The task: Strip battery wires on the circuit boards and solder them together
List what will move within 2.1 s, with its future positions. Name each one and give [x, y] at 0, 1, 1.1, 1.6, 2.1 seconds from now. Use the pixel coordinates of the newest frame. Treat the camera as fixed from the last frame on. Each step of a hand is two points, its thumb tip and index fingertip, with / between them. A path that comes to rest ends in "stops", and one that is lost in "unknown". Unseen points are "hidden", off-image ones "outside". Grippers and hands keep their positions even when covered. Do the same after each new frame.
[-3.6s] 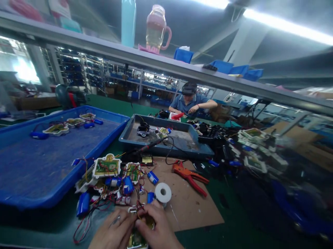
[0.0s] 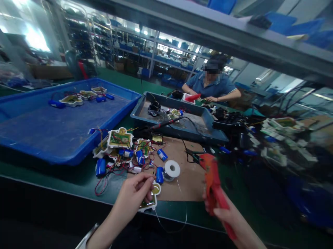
red-orange wire stripper: [214, 187] [206, 197] [230, 195] [180, 202] [187, 200]
left hand: [155, 179]/[156, 183] [155, 180]/[157, 180] [157, 181]/[157, 183] [159, 186]/[157, 192] [157, 184]/[157, 191]
right hand: [214, 201]/[205, 179] [218, 205]/[210, 181] [217, 209]/[211, 184] [173, 225]/[167, 186] [177, 227]/[167, 200]

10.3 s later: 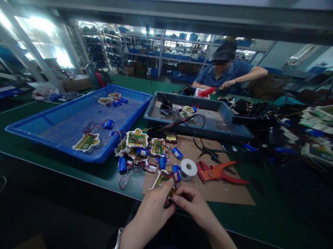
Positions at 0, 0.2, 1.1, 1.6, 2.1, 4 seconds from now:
red-orange wire stripper: [217, 173] [217, 173] [217, 173] [217, 173] [217, 173] [209, 220]
left hand: [169, 205]/[177, 180] [168, 205]/[176, 182] [174, 190]/[176, 193] [177, 189]/[176, 190] [179, 191]/[179, 193] [174, 201]/[178, 198]
right hand: [171, 197]/[173, 203] [169, 200]/[167, 205] [221, 172]/[216, 170] [192, 183]/[186, 179] [184, 194]/[175, 186] outside

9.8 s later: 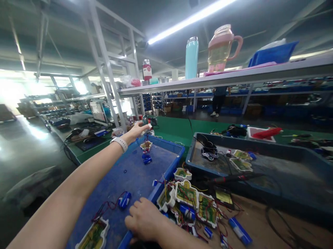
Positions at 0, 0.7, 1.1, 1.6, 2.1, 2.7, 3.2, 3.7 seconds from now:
white-framed circuit board with battery: hidden [139, 118] outside outside outside outside outside outside
large blue plastic tray: [127, 183] [148, 153] [148, 157] stops
right hand: [122, 244]/[130, 220] [166, 161]/[162, 151] [278, 226]/[254, 202] outside outside outside outside outside

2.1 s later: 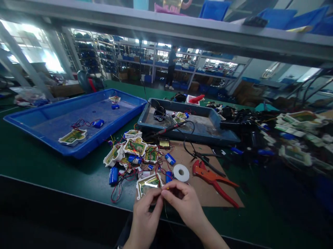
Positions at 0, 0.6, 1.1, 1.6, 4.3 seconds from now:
red-orange wire stripper: [211, 178] [211, 178] [211, 178] [211, 178] [236, 204]
left hand: [162, 196]/[167, 192] [164, 192]/[165, 192] [167, 193]/[167, 197] [165, 194]/[166, 198] [158, 187]/[160, 186]
right hand: [161, 192]/[161, 192] [199, 187]/[194, 178] [171, 195]/[163, 189] [193, 188]/[190, 173] [234, 223]/[215, 207]

